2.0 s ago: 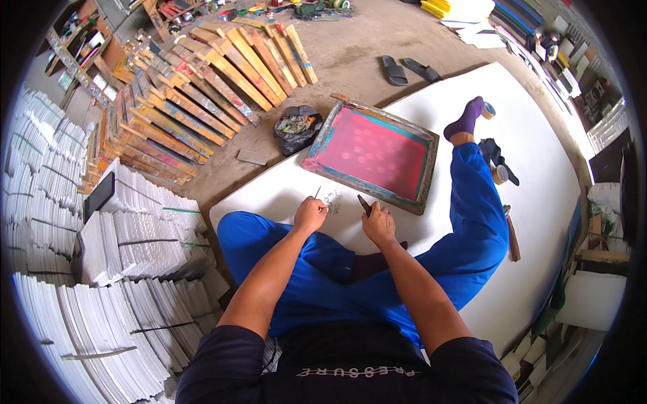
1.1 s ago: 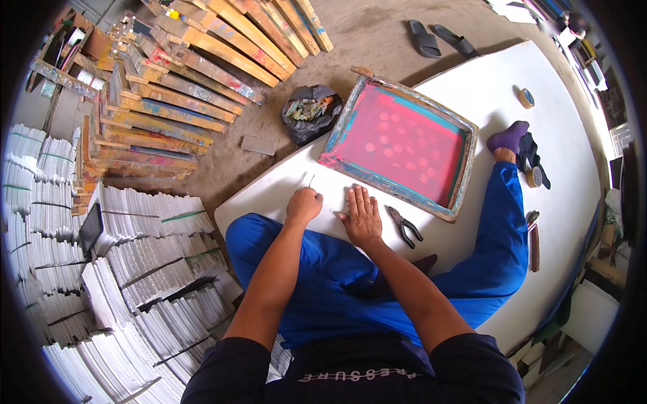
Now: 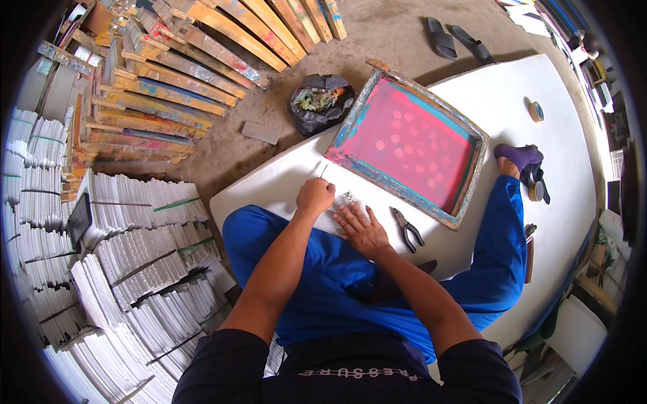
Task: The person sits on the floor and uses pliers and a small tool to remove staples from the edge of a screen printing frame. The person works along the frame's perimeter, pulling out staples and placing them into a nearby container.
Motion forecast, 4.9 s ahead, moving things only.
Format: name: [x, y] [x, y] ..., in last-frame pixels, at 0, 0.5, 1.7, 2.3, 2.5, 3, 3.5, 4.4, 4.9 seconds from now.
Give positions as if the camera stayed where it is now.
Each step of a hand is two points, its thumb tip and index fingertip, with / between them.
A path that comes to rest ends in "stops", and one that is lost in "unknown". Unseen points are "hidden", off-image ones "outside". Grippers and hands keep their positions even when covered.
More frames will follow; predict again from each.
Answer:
small red-handled screwdriver: [321, 176] [322, 176] [323, 180] [304, 171] [304, 164] [308, 151] [309, 155] [300, 146] [300, 146]
left hand: [334, 185]/[326, 191] [335, 186]/[327, 191] [335, 192]/[326, 196] [320, 152]/[320, 162] [312, 127]/[313, 140] [321, 131]/[321, 142] [323, 132]/[321, 144] [317, 131]/[316, 140] [317, 131]/[315, 142]
right hand: [342, 235]/[337, 212] [357, 243]/[354, 217] [349, 202]/[347, 196] [348, 194]/[353, 191] [349, 189]/[354, 190] [336, 127]/[340, 134] [325, 105]/[330, 104] [359, 214]/[357, 197] [355, 204]/[356, 187]

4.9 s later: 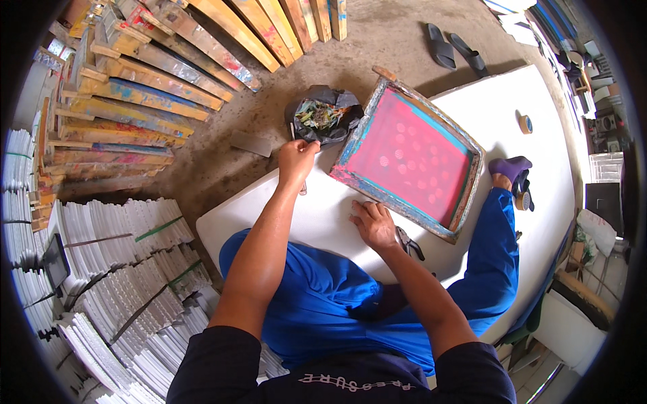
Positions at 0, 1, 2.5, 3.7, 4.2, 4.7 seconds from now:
small red-handled screwdriver: [297, 160] [297, 158] [305, 147] [426, 215] [436, 215] [439, 218]
left hand: [316, 143]/[313, 155] [316, 142]/[314, 152] [327, 151]/[319, 164] [365, 203]/[369, 176] [356, 211]/[365, 185] [345, 203]/[352, 178]
right hand: [354, 220]/[356, 203] [354, 207]/[359, 207] [346, 174]/[347, 161] [424, 224]/[430, 216] [433, 222]/[438, 216] [433, 221]/[433, 221]

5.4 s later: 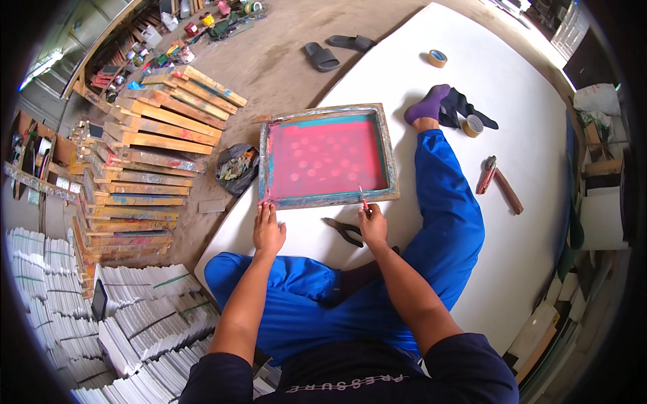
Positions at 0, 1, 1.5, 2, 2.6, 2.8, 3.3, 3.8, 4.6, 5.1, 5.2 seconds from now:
small red-handled screwdriver: [364, 202] [364, 206] [333, 230] [326, 222] [338, 208] [336, 202] [362, 190] [355, 199] [369, 193] [369, 196] [369, 198]
left hand: [284, 224]/[272, 204] [284, 213]/[271, 202] [287, 211]/[282, 206] [293, 215]/[286, 207] [298, 210]/[283, 192] [296, 199]/[279, 182] [292, 195]/[272, 178] [302, 210]/[287, 192] [332, 233]/[323, 211] [316, 236]/[304, 218] [315, 234]/[303, 219]
right hand: [360, 209]/[367, 207] [360, 211]/[367, 208] [336, 233]/[338, 225] [331, 234]/[334, 225] [340, 218]/[344, 209] [339, 213]/[345, 206] [356, 197]/[364, 194] [350, 203]/[359, 201] [363, 204]/[371, 198] [362, 208]/[370, 201] [362, 209]/[370, 202]

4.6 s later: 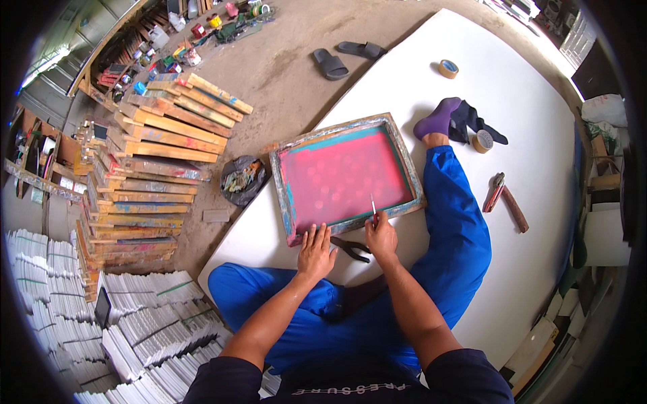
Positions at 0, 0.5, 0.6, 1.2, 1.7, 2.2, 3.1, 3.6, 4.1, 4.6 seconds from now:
small red-handled screwdriver: [374, 211] [374, 215] [374, 217] [343, 245] [336, 251] [332, 249] stops
left hand: [336, 251]/[328, 229] [320, 253]/[309, 236] [318, 252]/[307, 236] [316, 241]/[314, 233] [317, 237]/[316, 237] [318, 235]/[314, 235] [307, 229]/[309, 229] [308, 232]/[309, 228] [310, 232]/[311, 227] [318, 234]/[316, 233]
right hand: [368, 222]/[377, 217] [367, 227]/[376, 220] [367, 228]/[375, 220] [346, 250]/[350, 239] [336, 258]/[341, 252] [332, 258]/[338, 251] [322, 256]/[328, 245] [326, 258]/[330, 245] [328, 255]/[331, 242] [329, 254]/[333, 246]

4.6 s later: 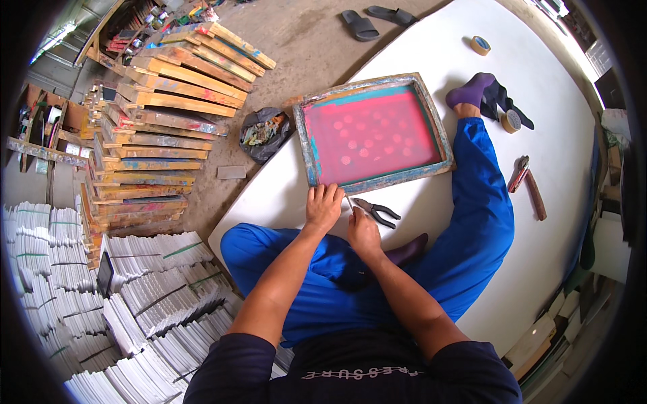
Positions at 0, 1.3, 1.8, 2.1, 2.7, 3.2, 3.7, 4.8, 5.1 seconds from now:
small red-handled screwdriver: [352, 207] [348, 203] [350, 203] [348, 202] [352, 205] [351, 204] [349, 197] [356, 192] [361, 194]
right hand: [352, 217]/[355, 209] [347, 211]/[349, 207] [350, 211]/[353, 204] [347, 209]/[350, 201] [350, 213]/[355, 200] [349, 211]/[354, 202] [349, 205]/[351, 198] [356, 194]/[363, 197] [360, 199]/[368, 199]

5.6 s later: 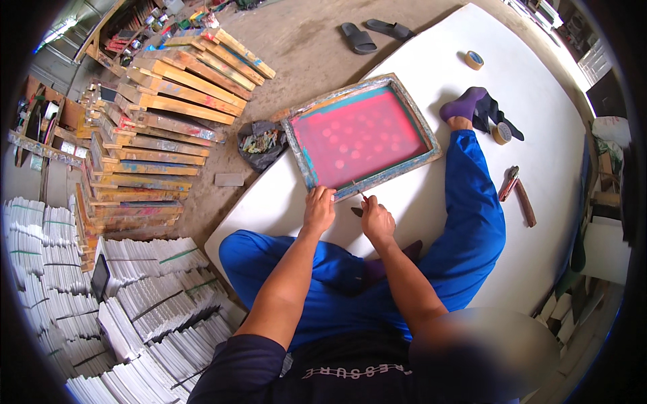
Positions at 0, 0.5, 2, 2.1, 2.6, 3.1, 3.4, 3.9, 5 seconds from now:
small red-handled screwdriver: [364, 197] [366, 195] [378, 186] [376, 191] [378, 190] [388, 185] [393, 181] [390, 187] [406, 176]
left hand: [333, 197]/[335, 192] [338, 196]/[337, 190] [358, 192]/[352, 184] [358, 191]/[352, 184] [357, 192]/[351, 184] [357, 192]/[350, 185] [358, 192]/[352, 185] [363, 194]/[353, 184] [378, 190]/[368, 179]
right hand: [364, 203]/[370, 205] [367, 201]/[372, 202] [378, 189]/[384, 191] [378, 195]/[384, 196] [380, 195]/[385, 195] [389, 190]/[393, 191] [395, 186]/[400, 187] [391, 190]/[394, 194] [408, 181]/[411, 183]

